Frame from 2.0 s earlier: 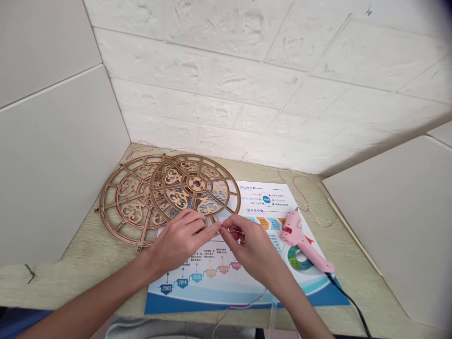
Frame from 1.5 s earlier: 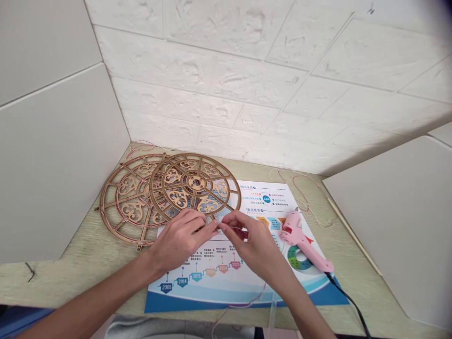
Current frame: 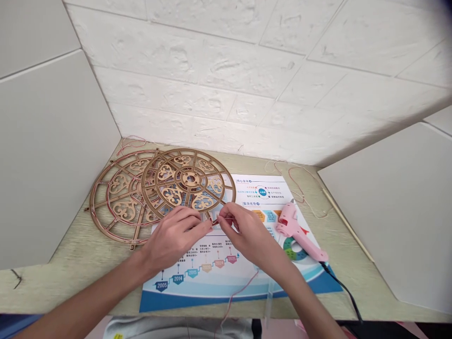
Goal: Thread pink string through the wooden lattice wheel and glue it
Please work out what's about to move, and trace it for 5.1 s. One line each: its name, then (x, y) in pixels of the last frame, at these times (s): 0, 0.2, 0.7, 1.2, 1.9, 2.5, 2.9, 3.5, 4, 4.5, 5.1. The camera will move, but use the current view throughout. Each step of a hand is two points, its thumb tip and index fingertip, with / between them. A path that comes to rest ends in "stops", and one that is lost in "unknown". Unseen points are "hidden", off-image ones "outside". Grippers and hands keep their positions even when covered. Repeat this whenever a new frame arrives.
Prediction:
right hand: (220, 216)/(224, 225) (221, 215)/(224, 224) (223, 215)/(224, 224) (223, 216)/(224, 224) (219, 217)/(223, 225) (217, 217)/(222, 224) (217, 217)/(219, 224) (223, 214)/(225, 225) (218, 216)/(219, 227) (217, 217)/(218, 227) (216, 220)/(211, 231)

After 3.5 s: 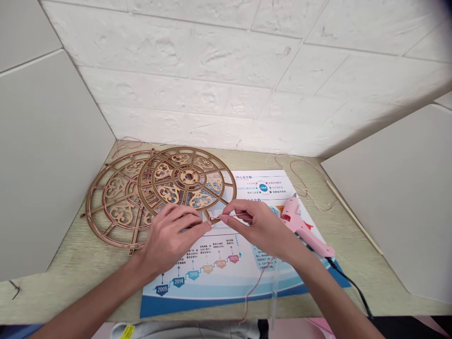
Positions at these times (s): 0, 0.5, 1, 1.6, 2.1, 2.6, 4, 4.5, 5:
right hand: (221, 213)/(224, 224) (216, 216)/(218, 227) (215, 217)/(217, 228) (215, 220)/(210, 231) (215, 218)/(214, 228) stops

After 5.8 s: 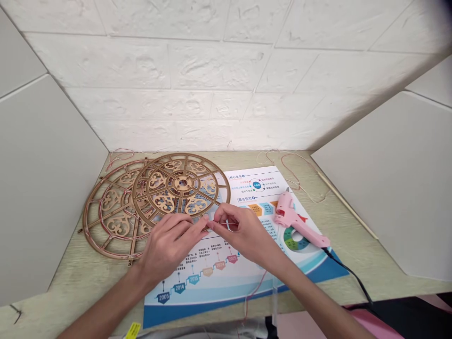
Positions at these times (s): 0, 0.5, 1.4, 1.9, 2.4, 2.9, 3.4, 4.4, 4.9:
pink string: (263, 274) (264, 271) (251, 261) (251, 253) (255, 254) (254, 248) (252, 250) (247, 250) (245, 248)
right hand: (209, 220)/(218, 228) (212, 219)/(218, 224) (214, 216)/(211, 212) (243, 205)/(241, 202) (225, 210)/(228, 212) (224, 208)/(226, 211) (225, 203)/(227, 205) (221, 208)/(223, 202) (221, 207)/(221, 201)

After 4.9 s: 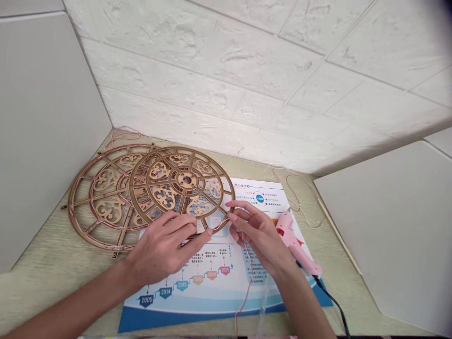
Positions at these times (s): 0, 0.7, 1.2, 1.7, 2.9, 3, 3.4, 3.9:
pink string: (251, 264) (254, 264) (252, 264) (255, 263) (254, 273) (253, 273) (248, 273) (246, 265)
right hand: (229, 213)/(226, 206) (228, 214)/(226, 212) (228, 214)/(226, 214) (230, 216)/(226, 213) (227, 219)/(234, 234) (227, 219)/(233, 232) stops

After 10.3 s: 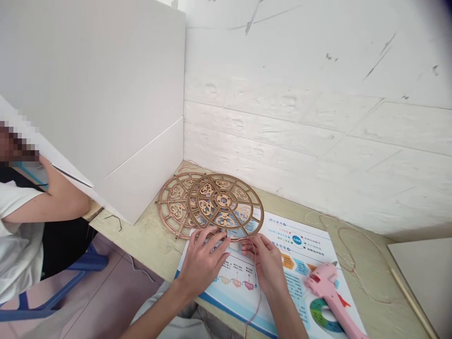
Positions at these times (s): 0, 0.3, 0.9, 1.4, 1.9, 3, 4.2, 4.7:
round wooden lattice wheel: (224, 202) (223, 201) (226, 201) (226, 198) (225, 197) (226, 197) (229, 195) (227, 193)
pink string: (258, 281) (257, 277) (262, 287) (261, 285) (261, 283) (260, 278) (264, 281) (261, 290)
left hand: (227, 250)/(231, 241) (224, 248)/(229, 239) (227, 251)/(235, 239) (226, 237)/(235, 228) (231, 234)/(230, 234) (241, 233)/(235, 235) (240, 231)/(235, 237) (236, 225)/(231, 228)
right hand: (246, 233)/(251, 243) (245, 233)/(250, 242) (246, 231)/(251, 240) (247, 230)/(250, 239) (247, 230)/(252, 238) (246, 230)/(251, 237) (247, 227)/(251, 236) (248, 224)/(252, 227)

